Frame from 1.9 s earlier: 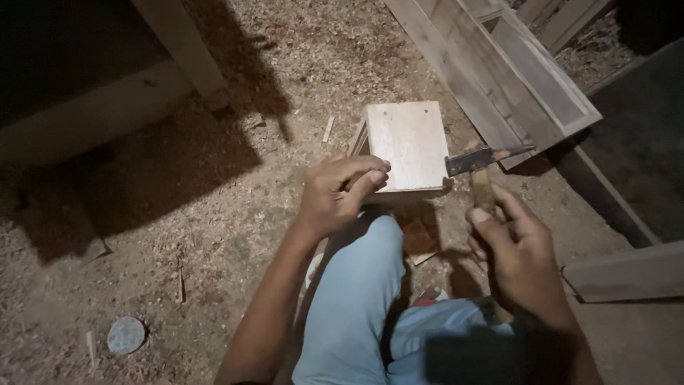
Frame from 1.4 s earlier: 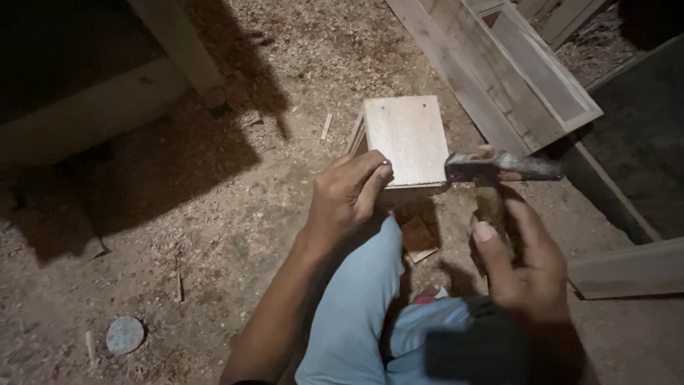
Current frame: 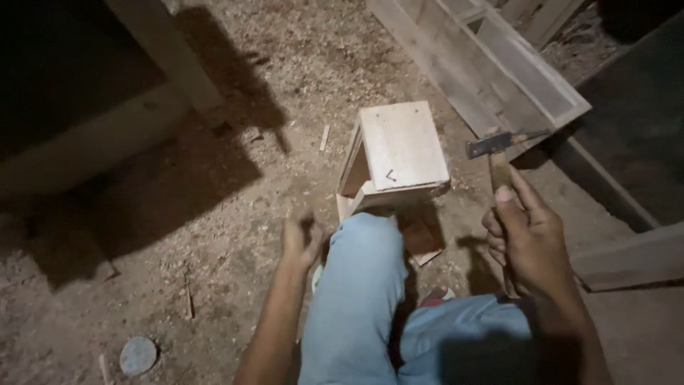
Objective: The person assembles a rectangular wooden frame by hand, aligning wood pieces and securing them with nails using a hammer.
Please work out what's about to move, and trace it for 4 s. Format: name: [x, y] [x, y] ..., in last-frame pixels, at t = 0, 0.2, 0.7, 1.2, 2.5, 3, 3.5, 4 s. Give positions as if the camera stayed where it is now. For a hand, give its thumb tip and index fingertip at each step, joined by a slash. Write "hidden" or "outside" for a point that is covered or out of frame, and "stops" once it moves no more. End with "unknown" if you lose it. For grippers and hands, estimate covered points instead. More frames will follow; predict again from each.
hammer with wooden handle: [499, 165] [511, 159] [497, 171] [503, 169] [453, 175] [502, 178] [444, 177] [490, 184]
pale rectangular wooden frame: [395, 156] [395, 156] [395, 156] [395, 156] [395, 156] [409, 151] [409, 158] [406, 158]
small dark nail: hidden hidden [447, 153] [455, 147] [443, 172] [466, 170] stops
left hand: [302, 216]/[321, 213] [311, 219]/[313, 209] [418, 162]/[419, 142] [421, 154]/[426, 147] [426, 184]/[425, 175] [413, 195]/[442, 135] [386, 172]/[438, 137] [390, 184]/[436, 134]
right hand: [496, 194]/[500, 163] [511, 191]/[512, 161] [499, 201]/[503, 167] [505, 204]/[509, 169] [490, 212]/[490, 176] [494, 215]/[505, 186] [440, 213]/[449, 184] [471, 214]/[482, 193]

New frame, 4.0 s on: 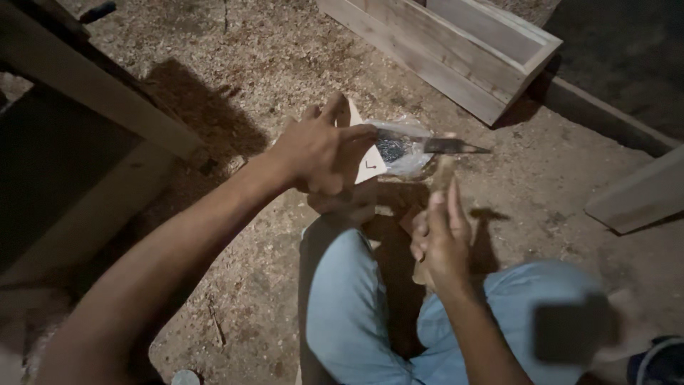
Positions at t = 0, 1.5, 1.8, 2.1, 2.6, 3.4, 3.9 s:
hammer with wooden handle: [445, 164] [387, 190] [410, 186] [395, 190] [390, 197] [401, 160] [432, 160]
pale rectangular wooden frame: [358, 158] [341, 175] [346, 176] [342, 175] [339, 176] [331, 182] [335, 178]
left hand: [345, 189]/[379, 128] [323, 211]/[351, 157] [322, 216]/[351, 160] [330, 213]/[352, 160] [353, 212]/[355, 158] [339, 211]/[371, 167] [338, 212]/[371, 165]
right hand: [429, 199]/[442, 173] [393, 227]/[397, 193] [408, 226]/[413, 195] [399, 228]/[402, 195] [402, 230]/[407, 196] [448, 224]/[443, 205] [437, 224]/[428, 195]

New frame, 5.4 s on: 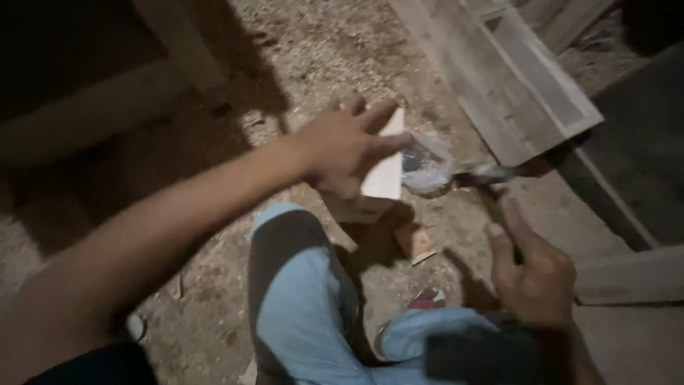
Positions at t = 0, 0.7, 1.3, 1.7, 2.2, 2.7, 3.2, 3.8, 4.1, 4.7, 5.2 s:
hammer with wooden handle: [486, 189] [463, 191] [431, 190] [440, 186] [506, 179] [525, 175] [502, 171] [440, 175] [578, 194] [409, 200] [540, 177]
pale rectangular wooden frame: [372, 171] [271, 184] [330, 175] [381, 164] [394, 167] [403, 182] [394, 179] [381, 164] stops
left hand: [368, 201]/[412, 138] [194, 202]/[229, 127] [324, 224]/[347, 141] [375, 204]/[383, 133] [420, 209]/[414, 183] [447, 236]/[455, 227] [450, 225]/[393, 133] [375, 217]/[334, 110] [372, 222]/[335, 114] stops
right hand: [493, 231]/[503, 196] [468, 238]/[483, 202] [444, 236]/[453, 204] [452, 230]/[462, 195] [502, 219]/[526, 189] [512, 210]/[533, 179] [493, 210]/[518, 177] [446, 222]/[464, 191] [449, 244]/[465, 211] [440, 247]/[444, 215] [431, 239]/[428, 213]

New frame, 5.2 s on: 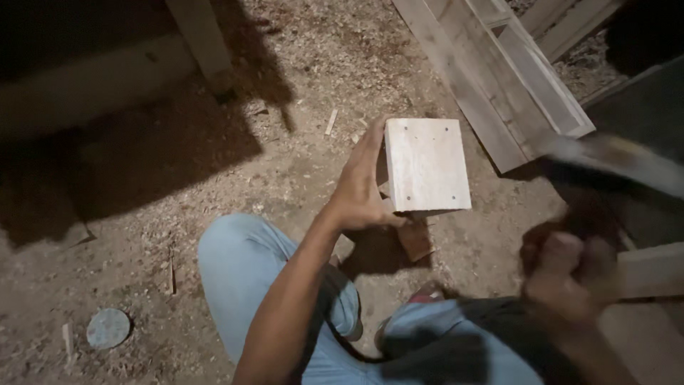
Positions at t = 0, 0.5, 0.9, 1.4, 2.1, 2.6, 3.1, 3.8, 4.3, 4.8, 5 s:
hammer with wooden handle: [598, 182] [465, 205] [518, 198] [628, 219] [628, 218] [572, 222] [527, 210] [485, 188] [483, 197] [480, 207] [479, 210]
pale rectangular wooden frame: [425, 167] [423, 169] [449, 177] [495, 198] [510, 183] [444, 172] [388, 159] [264, 194] [262, 195] [263, 187] [262, 182]
left hand: [407, 225]/[381, 117] [410, 226]/[382, 116] [462, 222]/[433, 126] [534, 236]/[545, 161] [489, 228]/[492, 135] [435, 169]/[408, 112] [367, 160]/[349, 113] [159, 144]/[165, 133] [148, 146]/[156, 135] [145, 141]/[157, 133] [147, 137]/[159, 129]
right hand: [480, 239]/[481, 214] [466, 243]/[463, 209] [513, 242]/[532, 207] [595, 248]/[639, 230] [589, 252]/[628, 232] [542, 249]/[554, 232] [522, 253]/[542, 223] [499, 249]/[515, 231] unknown

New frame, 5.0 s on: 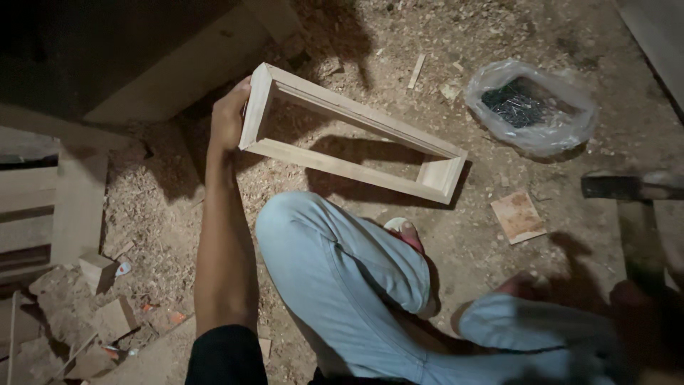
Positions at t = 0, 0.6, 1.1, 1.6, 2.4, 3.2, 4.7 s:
hammer with wooden handle: [637, 209] outside outside outside outside outside outside
pale rectangular wooden frame: [351, 137] [460, 132] [541, 154] [551, 150] [640, 200] outside [679, 146]
left hand: [245, 88]/[257, 78] [438, 134]/[437, 50] [526, 137]/[545, 83] [536, 130]/[543, 62] [572, 184]/[588, 139] [626, 208]/[624, 178] [556, 168]/[551, 142]
right hand: [643, 283]/outside outside outside outside outside outside outside

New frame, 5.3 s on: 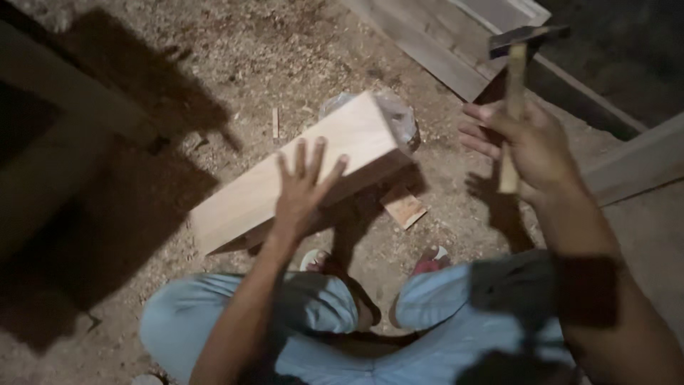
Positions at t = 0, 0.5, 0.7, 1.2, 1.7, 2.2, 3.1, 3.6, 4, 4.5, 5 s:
hammer with wooden handle: [517, 73] [515, 64] [515, 81] [554, 106] [530, 104] [419, 137] [311, 153] [308, 154] [318, 162] [330, 161] [328, 160]
pale rectangular wooden frame: [305, 176] [255, 220] [244, 223] [244, 223] [244, 223] [244, 223] [244, 223] [237, 234] [236, 233] [238, 230] [240, 224]
small dark nail: hidden hidden hidden hidden [330, 117] [291, 148] [303, 154] [307, 161] hidden hidden hidden
left hand: [315, 188]/[342, 159] [307, 208]/[318, 180] [348, 157]/[347, 149] [376, 123]/[369, 116] [329, 116]/[330, 109] [299, 147]/[302, 149] [307, 155]/[305, 153] [284, 154]/[277, 136] [285, 152]/[278, 137] [286, 158]/[274, 135] [282, 145]/[282, 139]
right hand: [485, 109]/[488, 103] [489, 108]/[474, 116] [497, 132]/[485, 147] [539, 178]/[531, 183] [509, 154]/[504, 173] [411, 184]/[412, 188] [326, 173]/[324, 148] [334, 177]/[329, 151] [341, 185]/[338, 164] [338, 189]/[337, 162] [348, 193]/[348, 167]

